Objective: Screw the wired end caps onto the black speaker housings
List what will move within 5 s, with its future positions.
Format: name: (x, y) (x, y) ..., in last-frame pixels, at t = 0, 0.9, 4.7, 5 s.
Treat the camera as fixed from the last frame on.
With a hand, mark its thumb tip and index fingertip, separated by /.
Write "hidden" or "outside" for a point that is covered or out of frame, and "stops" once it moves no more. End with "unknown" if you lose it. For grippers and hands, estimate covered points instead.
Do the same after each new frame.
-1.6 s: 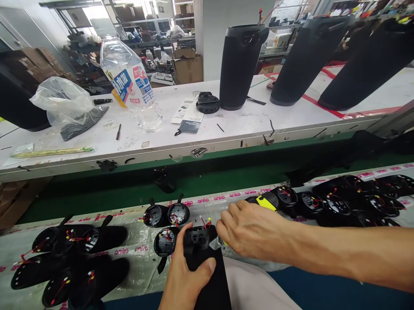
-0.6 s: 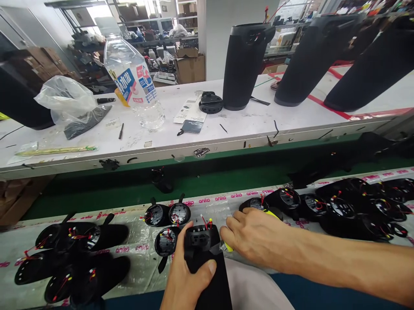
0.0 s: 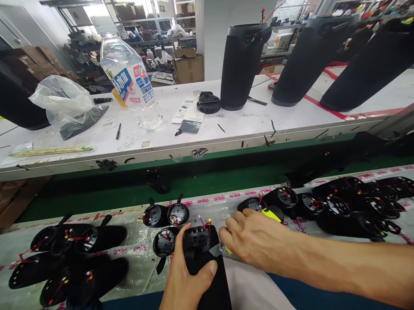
yellow and black utility knife: (252, 226) (229, 240) (224, 269) (230, 249)
black speaker housing with wires: (207, 269) (205, 267) hidden (201, 256)
left hand: (209, 257)/(191, 224) (197, 255)/(187, 231) unknown
right hand: (238, 236)/(233, 242) (223, 246)/(221, 242) (219, 277)/(214, 261) (235, 253)/(225, 249)

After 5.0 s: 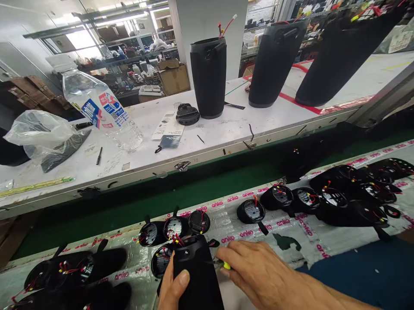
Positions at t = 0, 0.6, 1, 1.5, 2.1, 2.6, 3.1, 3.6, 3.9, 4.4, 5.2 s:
yellow and black utility knife: (225, 265) (221, 268) (220, 266) (222, 264) (224, 262) (223, 265) (224, 263) (226, 262) (222, 260) (218, 263) (224, 247)
black speaker housing with wires: (197, 276) (200, 280) (202, 281) (203, 284) (203, 282) (203, 284) (202, 285) (199, 285) (200, 284) (200, 286) (201, 289)
left hand: (182, 263)/(188, 243) (202, 269)/(189, 237) (205, 269)/(190, 240) (205, 266)/(187, 241) (204, 265)/(190, 239) (204, 268)/(190, 241) (202, 269)/(186, 242) (193, 262)/(184, 239) (194, 257)/(185, 241) (196, 263)/(184, 242) (201, 265)/(188, 243)
right hand: (230, 268)/(220, 266) (238, 260)/(223, 263) (243, 261)/(228, 265) (244, 267)/(232, 270) (224, 260)/(227, 260) (224, 263)/(224, 262) (239, 263)/(226, 266) (217, 265)/(221, 261) (220, 266)/(219, 259) (224, 257)/(219, 261) (235, 262)/(225, 267)

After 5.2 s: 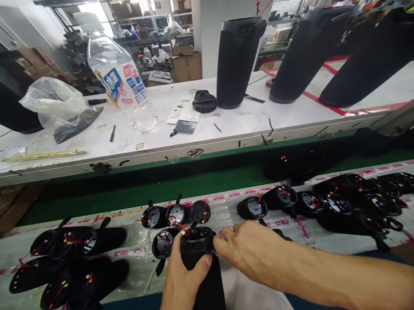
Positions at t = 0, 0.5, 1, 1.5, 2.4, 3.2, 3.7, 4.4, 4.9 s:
yellow and black utility knife: (227, 235) (232, 226) (227, 234) (228, 236) (220, 248) (248, 225) (250, 211) (263, 233) (236, 246)
black speaker housing with wires: (202, 270) (202, 266) (199, 265) (203, 266) (201, 267) (188, 259) (201, 239) (197, 232) hidden
black speaker housing with wires: (252, 208) (252, 208) (252, 208) (252, 208) (252, 208) (252, 208) (252, 204) (234, 247) (207, 258)
left hand: (205, 249)/(191, 228) (196, 243)/(187, 226) (191, 243)/(195, 229) (197, 248)/(195, 227) (202, 252)/(184, 228) (192, 253)/(170, 229) (198, 244)/(198, 226) (223, 245)/(230, 215) (207, 248)/(194, 222)
right hand: (236, 251)/(226, 254) (224, 232)/(224, 231) (219, 242)/(218, 237) (224, 241)/(219, 236) (231, 246)/(223, 252) (239, 231)/(234, 227) (254, 214)/(249, 210) (250, 257)/(254, 243) (238, 249)/(236, 246)

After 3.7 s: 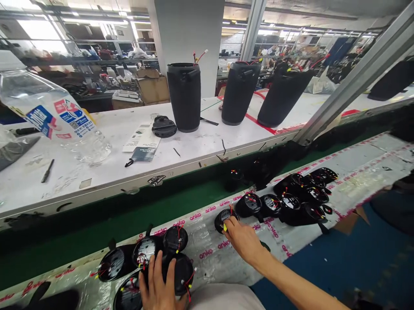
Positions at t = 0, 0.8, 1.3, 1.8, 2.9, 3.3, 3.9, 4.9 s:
yellow and black utility knife: (226, 227) (230, 258) (209, 278) hidden (234, 271) (203, 282) (204, 288) (202, 289)
black speaker housing with wires: (179, 276) (163, 277) hidden hidden hidden hidden hidden hidden
black speaker housing with wires: (226, 220) (200, 284) (180, 304) outside outside outside outside outside
left hand: (175, 284)/(174, 261) (190, 287)/(201, 243) (177, 294)/(166, 260) (182, 299)/(166, 263) (182, 296)/(156, 272) (180, 295)/(164, 264) (181, 298)/(166, 267) (179, 294)/(162, 267)
right hand: (230, 230)/(225, 226) (218, 293)/(224, 270) (212, 281)/(208, 279) unknown

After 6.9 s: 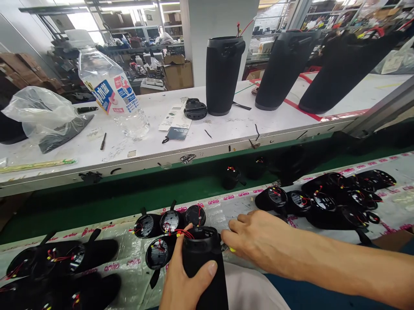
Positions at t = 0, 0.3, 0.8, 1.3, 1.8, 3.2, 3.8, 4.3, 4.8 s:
yellow and black utility knife: (231, 249) (253, 229) (231, 232) (221, 231) (225, 224) (225, 254) (222, 248) (221, 250) (221, 253)
left hand: (210, 256)/(192, 228) (211, 256)/(193, 229) (200, 250)/(188, 229) (186, 249)/(181, 236) (198, 258)/(199, 229) (208, 272)/(195, 236) (206, 268)/(193, 232) (202, 264)/(187, 232) (205, 266)/(186, 230)
right hand: (240, 243)/(237, 246) (246, 239)/(237, 244) (228, 235)/(232, 238) (208, 241)/(205, 227) (215, 234)/(213, 221) (219, 258)/(226, 254) (217, 259)/(224, 251) (214, 256)/(224, 253) (215, 258)/(223, 255)

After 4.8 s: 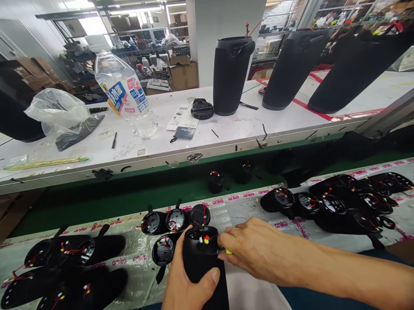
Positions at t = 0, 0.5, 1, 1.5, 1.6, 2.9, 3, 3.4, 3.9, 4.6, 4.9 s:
yellow and black utility knife: (227, 251) (228, 254) (224, 239) (230, 235) (228, 233) (219, 254) (219, 253) (219, 253) hidden hidden hidden
right hand: (221, 256)/(229, 253) (226, 257)/(235, 258) (213, 254)/(209, 234) (213, 252)/(225, 248) (210, 259)/(222, 251) (211, 261)/(220, 254) (212, 259)/(221, 253) (213, 260)/(221, 253) (214, 261)/(221, 254) (219, 256)/(223, 255) (223, 250)/(223, 252)

